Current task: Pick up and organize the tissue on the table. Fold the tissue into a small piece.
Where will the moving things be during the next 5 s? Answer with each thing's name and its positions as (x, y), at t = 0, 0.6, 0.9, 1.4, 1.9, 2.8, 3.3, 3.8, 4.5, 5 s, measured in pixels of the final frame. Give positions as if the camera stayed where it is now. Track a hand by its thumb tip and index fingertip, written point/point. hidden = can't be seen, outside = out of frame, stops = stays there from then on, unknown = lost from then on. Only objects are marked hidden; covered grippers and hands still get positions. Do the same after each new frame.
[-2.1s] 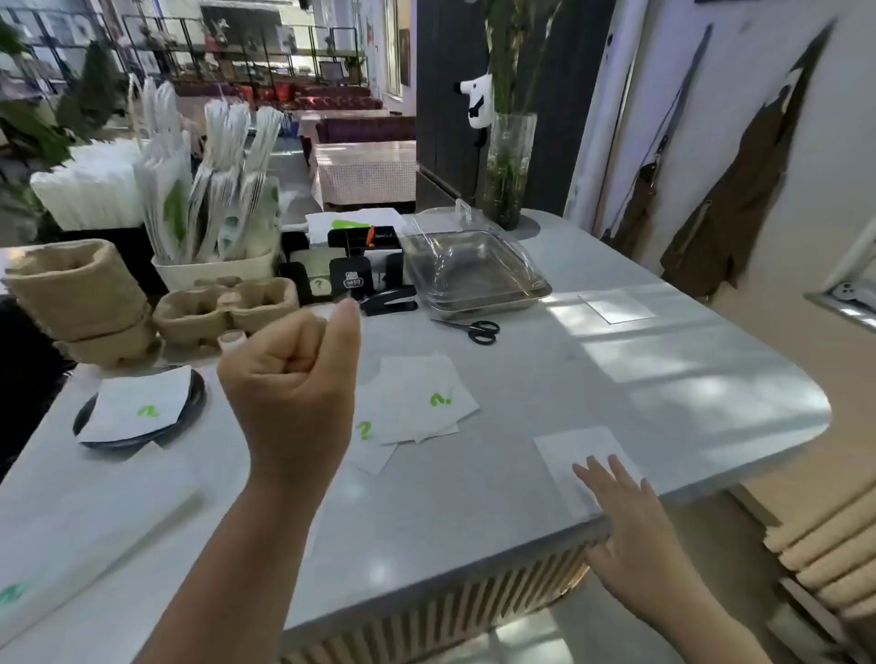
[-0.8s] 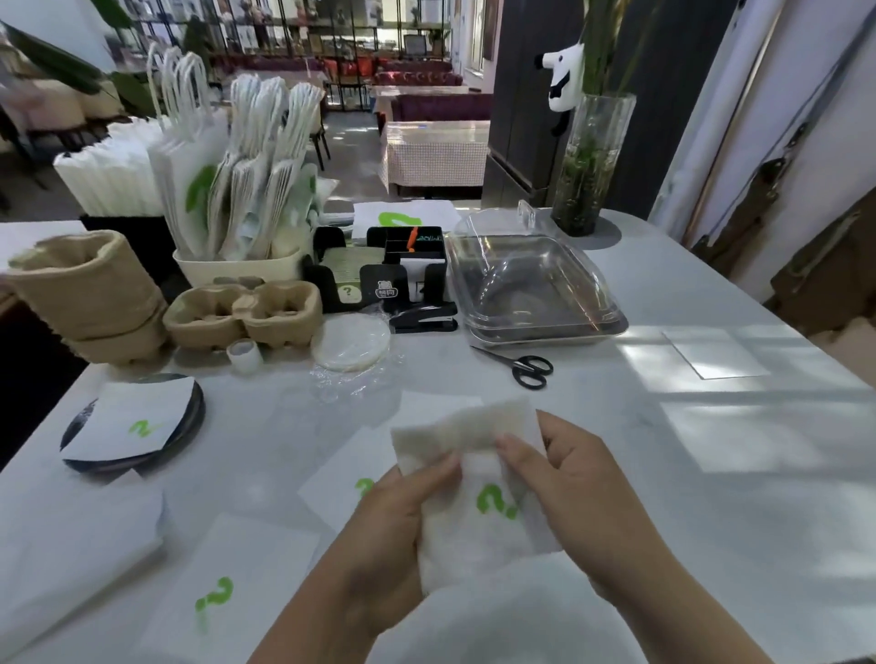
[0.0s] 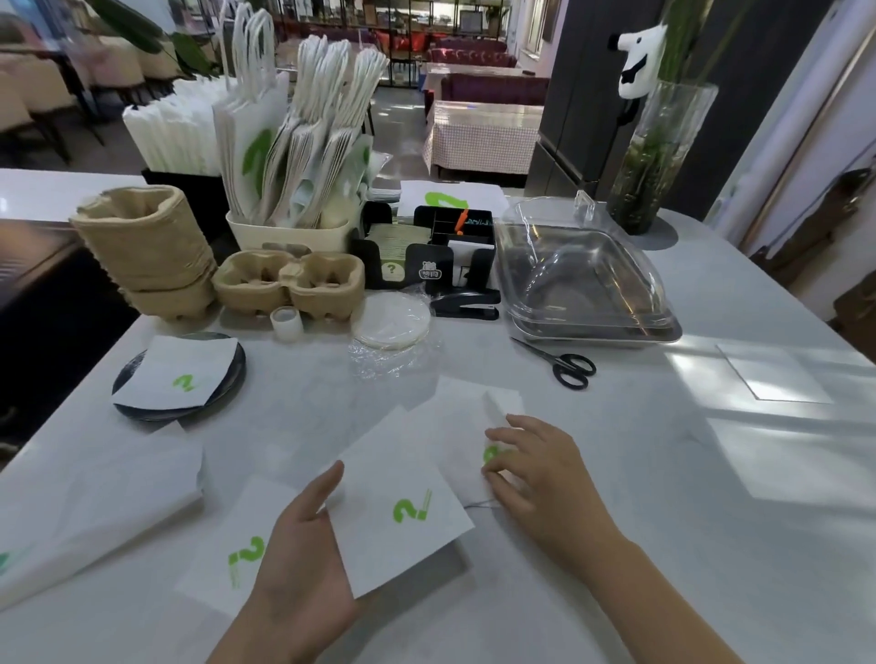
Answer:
white tissue with green question mark: (393, 509) (412, 533) (398, 601) (389, 601) hidden hidden hidden hidden hidden hidden
white tissue with green question mark: (472, 431) (521, 396) (447, 522) (439, 538) (445, 531) (410, 455) (394, 465) (399, 406) (457, 464) (446, 424)
left hand: (365, 477)/(407, 458) (355, 461)/(425, 472) (347, 448)/(446, 468) (428, 518)/(449, 485) (434, 525)/(456, 513) (386, 474)/(382, 472) (374, 482)/(366, 451) (378, 427)/(317, 386) (430, 451)/(407, 441) (445, 442)/(404, 385)
right hand: (492, 474)/(487, 480) (535, 396)/(519, 362) (483, 477)/(469, 475) (478, 501)/(480, 509) (467, 536)/(472, 498) (434, 436)/(441, 443) (401, 442)/(414, 402) (401, 401)/(397, 398) (467, 455)/(491, 445) (448, 437)/(449, 392)

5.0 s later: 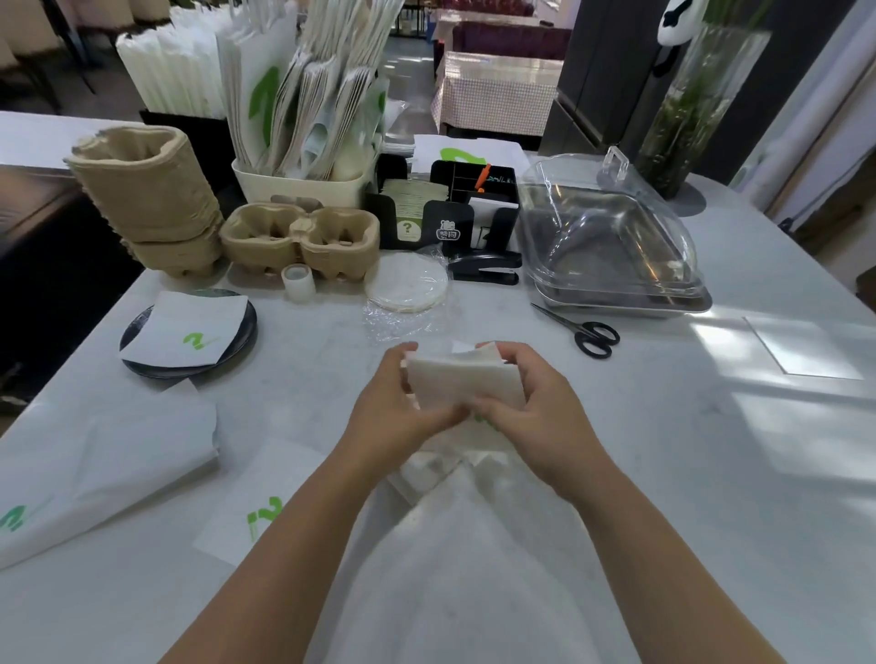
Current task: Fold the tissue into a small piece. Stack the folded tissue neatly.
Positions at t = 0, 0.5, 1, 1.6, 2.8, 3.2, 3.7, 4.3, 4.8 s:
white tissue with green question mark: (465, 390) (455, 492) (370, 519) (392, 551) (464, 568) (469, 573) (473, 577) hidden hidden
white tissue with green question mark: (422, 476) (422, 476) (422, 476) (438, 404) (393, 554) (397, 557) (400, 557) (397, 556) (411, 555)
white tissue with green question mark: hidden (483, 379) (483, 379) hidden (481, 398) (493, 382) (498, 392) (545, 335) (507, 374)
left hand: (468, 408)/(425, 349) (444, 505)/(447, 488) (347, 504)/(363, 480) (353, 514)/(389, 490) (373, 548)/(392, 506) (379, 550)/(402, 514) (384, 545)/(406, 509) (386, 545)/(405, 511) (392, 523)/(416, 506)
right hand: (474, 403)/(476, 356) (472, 488)/(465, 470) (439, 411)/(455, 400) (448, 406)/(454, 374) (486, 411)/(510, 392) (525, 363)/(528, 368) (524, 396)/(535, 384) (570, 300)/(552, 307) (544, 348)/(514, 348)

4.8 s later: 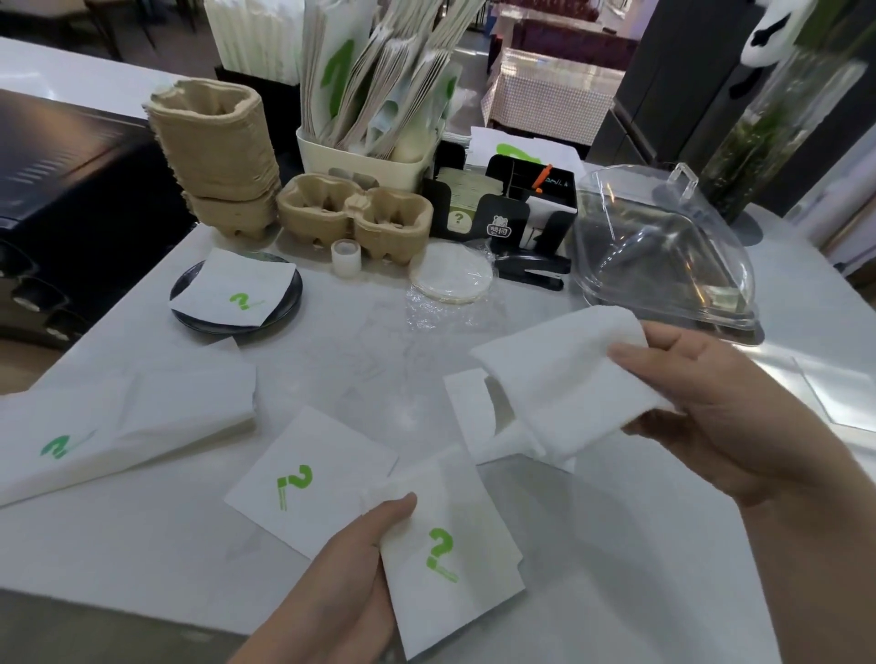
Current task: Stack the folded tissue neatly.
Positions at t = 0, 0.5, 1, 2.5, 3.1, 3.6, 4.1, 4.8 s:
white tissue with green question mark: (445, 545) (454, 566) (454, 566) hidden hidden hidden hidden hidden
white tissue with green question mark: (568, 379) (546, 419) (520, 450) (429, 544) (446, 540) stops
small bunch of white tissues: (482, 413) (482, 413) (482, 413) (482, 413) (528, 428) (532, 334) (535, 364) (536, 379)
left hand: (424, 511)/(448, 497) (495, 476)/(458, 373) (469, 395)/(510, 375) (348, 568)/(384, 556) (497, 423)/(489, 388) (487, 339)/(480, 292) (479, 354)/(489, 283) (501, 357)/(497, 287)
right hand: (614, 358)/(578, 354) (595, 439)/(576, 407) (561, 437)/(548, 428) (497, 472)/(512, 424) (531, 426)/(563, 418) (551, 350)/(572, 307) (566, 365)/(568, 317) (544, 374)/(553, 330)

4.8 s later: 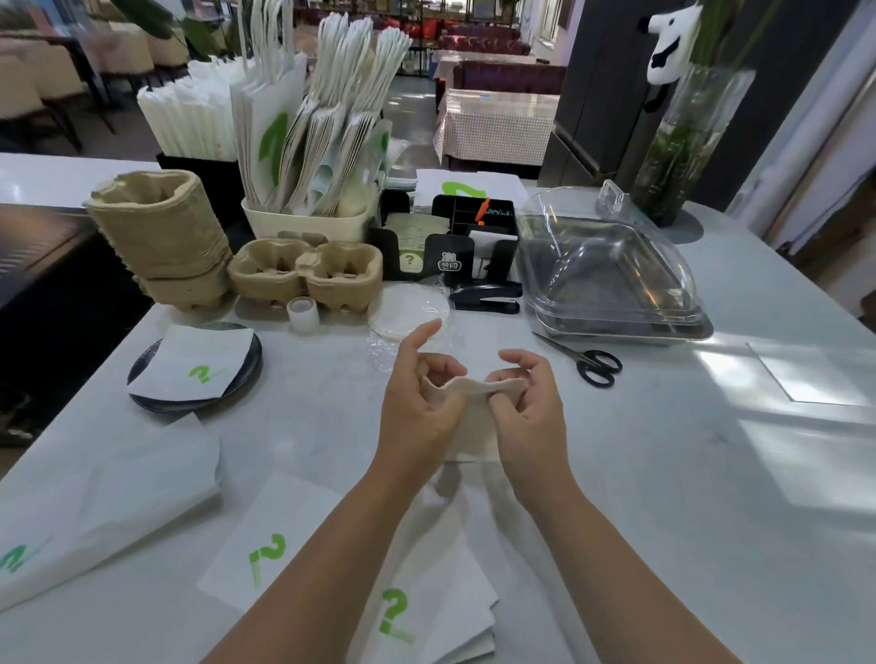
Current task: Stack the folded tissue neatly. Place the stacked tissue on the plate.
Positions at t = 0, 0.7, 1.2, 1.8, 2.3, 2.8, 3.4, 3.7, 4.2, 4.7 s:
small bunch of white tissues: (474, 415) (441, 430) (430, 400) (436, 405) (425, 405) (412, 599) (402, 592) (402, 592) hidden hidden
white tissue with green question mark: (267, 541) (267, 541) (267, 541) (267, 541) (267, 541) (267, 541) (273, 568) (237, 502) (398, 598) (405, 600)
left hand: (455, 392)/(441, 325) (423, 433)/(446, 412) (441, 400)/(428, 379) (402, 350)/(419, 375) (436, 385)/(425, 357) (369, 555)/(368, 529) (286, 537)/(242, 546) (257, 491)/(252, 477) (371, 589)/(335, 639) (76, 519)/outside
right hand: (500, 401)/(500, 357) (445, 511)/(459, 452) (454, 398)/(457, 350) (459, 404)/(458, 346) (446, 388)/(452, 361) (423, 542)/(425, 502) (424, 524)/(439, 474) (393, 504)/(412, 454) (421, 552)/(426, 481) (417, 546)/(443, 472)

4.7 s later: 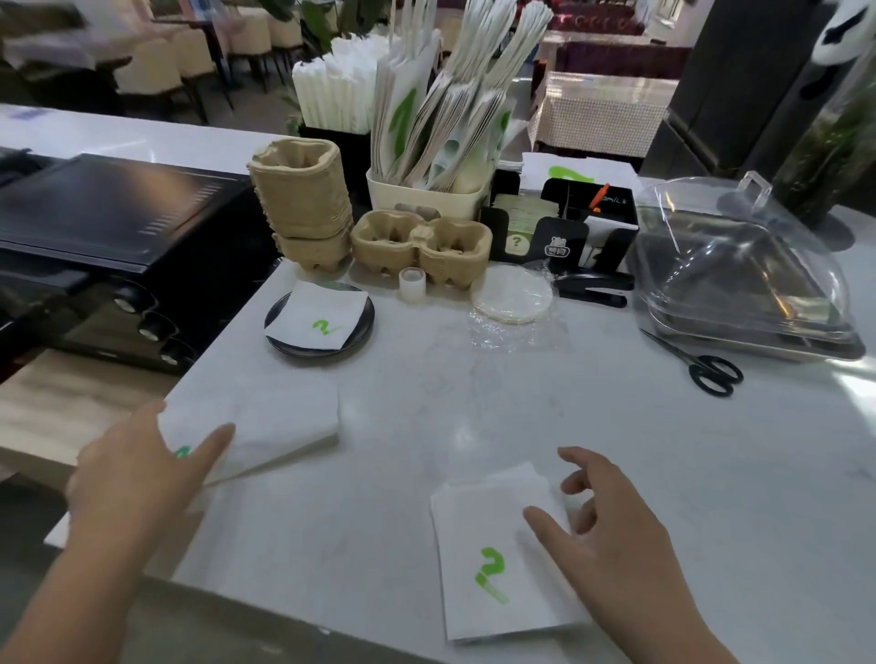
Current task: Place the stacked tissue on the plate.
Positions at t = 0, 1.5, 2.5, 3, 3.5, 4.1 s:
white tissue with dark green question mark: (233, 431) (555, 385) (529, 392) (559, 433) (535, 415) (524, 438)
left hand: (230, 433)/(163, 424) (526, 383)/(540, 372) (481, 328)/(516, 335) (514, 421)/(494, 369) (496, 426)/(486, 351) (495, 422)/(486, 388)
right hand: (525, 514)/(554, 450) (630, 356)/(598, 356) (599, 386)/(625, 334) (619, 395)/(645, 339) (598, 423)/(585, 392) (596, 421)/(600, 382)

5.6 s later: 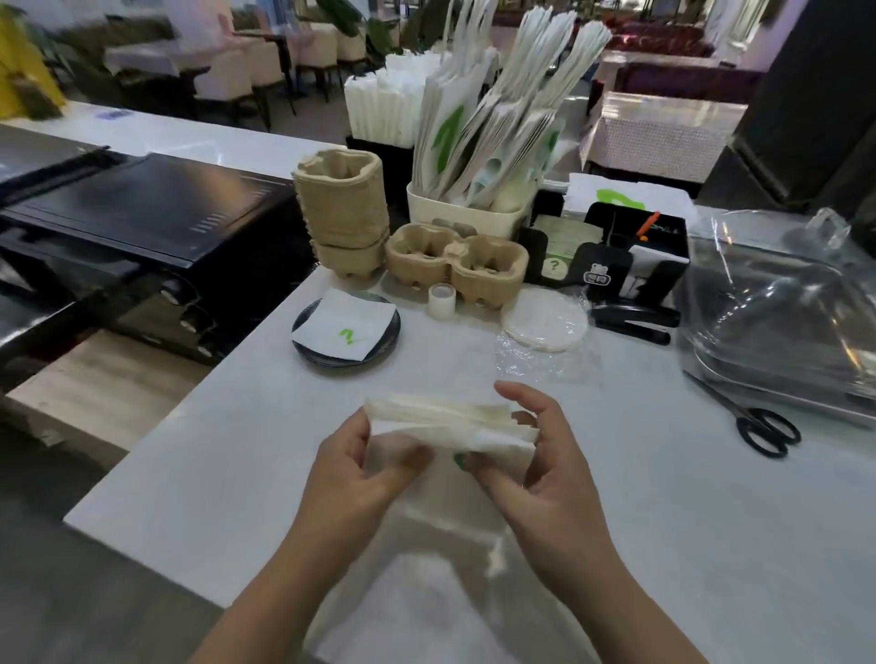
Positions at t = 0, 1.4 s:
white tissue with dark green question mark: (449, 452) (352, 306)
left hand: (432, 448)/(427, 414) (325, 298)/(321, 256)
right hand: (468, 462)/(489, 395) (368, 309)/(406, 284)

